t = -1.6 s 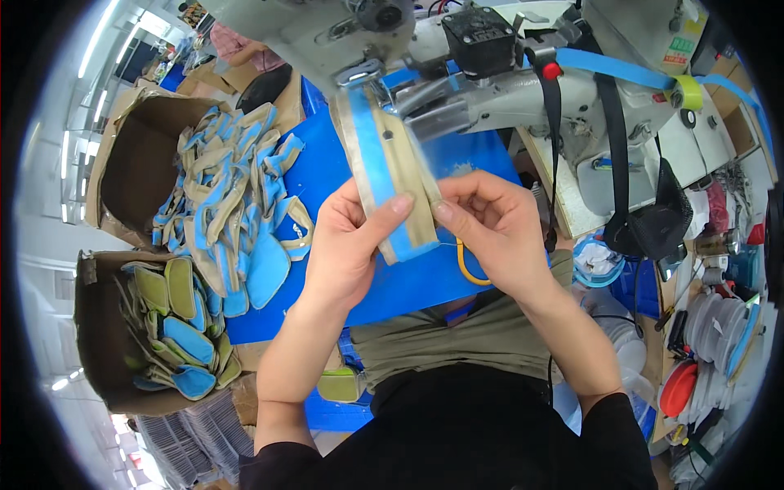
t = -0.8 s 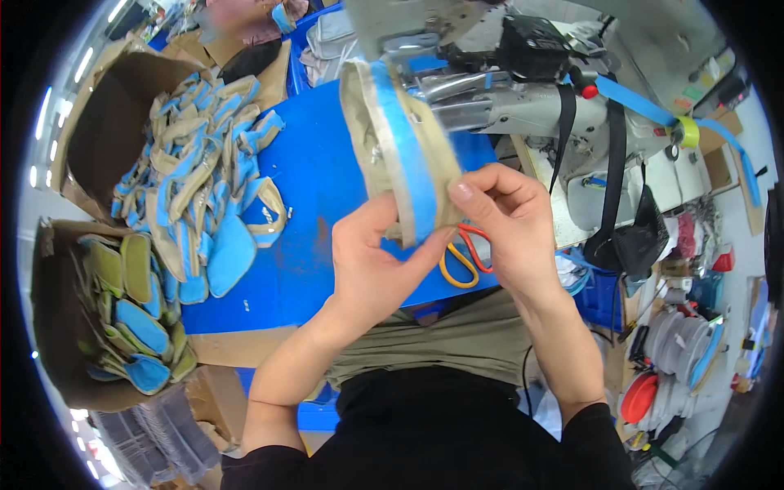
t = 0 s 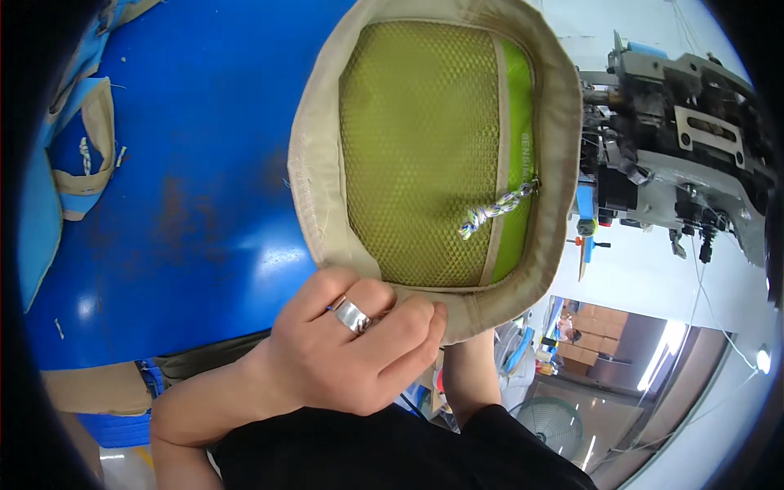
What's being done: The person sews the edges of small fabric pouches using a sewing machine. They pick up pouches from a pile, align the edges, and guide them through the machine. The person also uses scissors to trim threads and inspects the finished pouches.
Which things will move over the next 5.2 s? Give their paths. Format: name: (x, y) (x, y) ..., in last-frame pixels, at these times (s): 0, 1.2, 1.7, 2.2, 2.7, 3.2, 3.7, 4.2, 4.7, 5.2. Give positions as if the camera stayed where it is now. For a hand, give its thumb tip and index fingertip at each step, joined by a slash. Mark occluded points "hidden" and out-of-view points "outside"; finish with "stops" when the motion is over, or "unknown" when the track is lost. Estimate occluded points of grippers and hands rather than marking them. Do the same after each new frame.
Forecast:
green mesh pouch panel: (435, 156) (439, 145) (452, 167) (457, 172) (437, 170) (434, 163) (435, 161) (437, 164) (443, 154) (466, 236)
beige and blue zipper loop: (435, 165) (445, 165) (463, 196) (467, 189) (432, 177) (429, 169) (429, 158) (426, 161) (445, 163) (487, 184)
left hand: (404, 328)/(431, 311) (447, 313)/(446, 308) (460, 319)/(470, 311) (467, 315)/(480, 310) (422, 314)/(435, 307) (393, 323)/(409, 310) (342, 281)/(346, 281) (341, 273)/(352, 267) (443, 337)/(445, 268) (520, 191)/(476, 180)
right hand: (501, 267)/(482, 219) (494, 267)/(486, 267) (497, 268)/(485, 258) (491, 268)/(485, 255) (513, 259)/(491, 244) (508, 276)/(491, 228) (513, 285)/(496, 225) (523, 281)/(492, 231) (522, 276)/(503, 237) (667, 212)/(672, 211)

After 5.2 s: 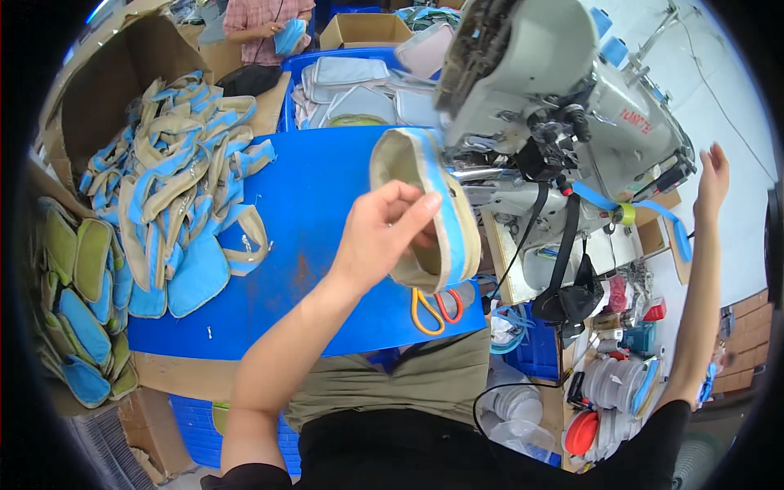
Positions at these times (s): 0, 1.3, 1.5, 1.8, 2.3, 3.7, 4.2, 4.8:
green mesh pouch panel: (431, 239) (392, 240) (377, 251) (367, 255) (404, 299) (432, 343) (466, 354) (403, 292)
beige and blue zipper loop: (429, 208) (417, 242) (414, 253) (406, 257) (306, 244) (365, 328) (294, 383) (220, 247)
blue binding tape strip: hidden (456, 185) (456, 185) (456, 185) (437, 223) (442, 267) (454, 284) (416, 186)
left hand: (438, 202)/(433, 210) (492, 267)/(481, 245) (497, 262)/(492, 247) (495, 248)/(506, 269) (241, 157)/(256, 156) (334, 328)/(311, 393) (175, 302)/(179, 349) (163, 236)/(187, 246)
right hand: (705, 149)/(713, 145) (467, 269)/(464, 255) (465, 264)/(469, 258) (464, 268)/(466, 259) (442, 311)/(460, 321) (450, 340)/(461, 331) (478, 380)/(490, 367) (414, 331)/(416, 323)

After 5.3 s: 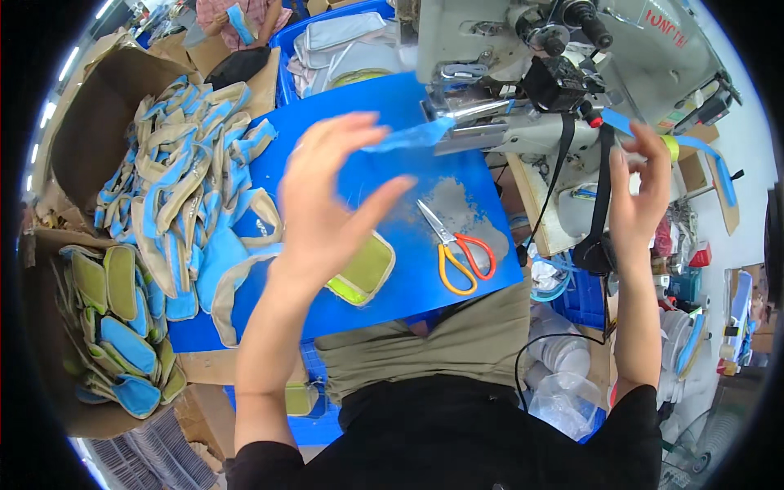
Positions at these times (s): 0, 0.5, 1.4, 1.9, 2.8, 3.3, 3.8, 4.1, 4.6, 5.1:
beige and blue zipper loop: (243, 292) (243, 292) (243, 292) (243, 292) (243, 292) (243, 292) (243, 292) (243, 292) (250, 288) (343, 279)
blue binding tape strip: (410, 137) (404, 151) (311, 83) (270, 144) stops
scissors with red and yellow handles: (452, 245) (454, 248) (495, 257) (518, 235) (472, 215) (459, 211) (471, 223) (463, 255) (451, 248) (451, 248)
left hand: (388, 174)/(370, 139) (411, 158)/(402, 150) (323, 86)/(305, 59) (451, 139)/(436, 131) (442, 129)/(428, 128) (440, 122)/(432, 129) (398, 151)/(390, 134) (228, 264)/(222, 243) (237, 287)/(225, 298) (303, 275)/(325, 257)
right hand: (615, 154)/(628, 132) (471, 282)/(474, 244) (506, 299)/(479, 253) (553, 266)/(493, 231) (482, 237)/(450, 204) (486, 219)/(432, 200) (478, 255)/(457, 215) (475, 275)/(470, 242) (412, 464)/(371, 435) (364, 320)/(364, 309)

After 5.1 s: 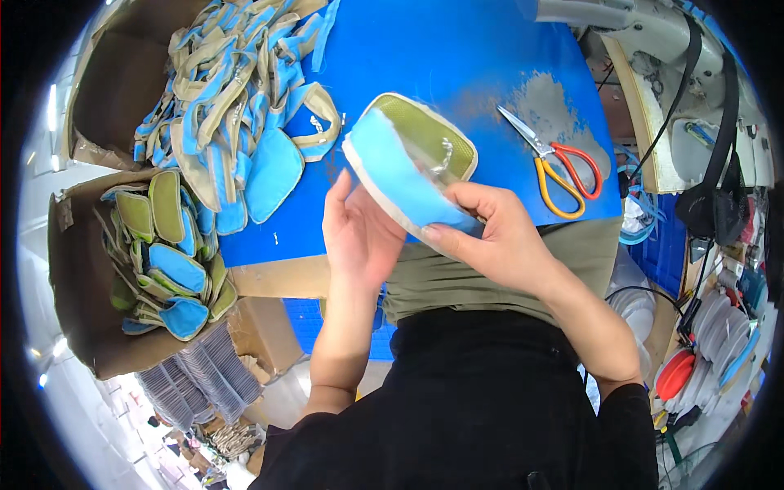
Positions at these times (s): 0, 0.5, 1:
beige and blue zipper loop: (404, 178) (416, 189) (399, 194)
left hand: (355, 174)/(386, 152) (360, 151)/(367, 118) (353, 166)/(326, 129)
right hand: (431, 236)/(433, 220) (464, 249)/(470, 240) (444, 221)/(447, 217)

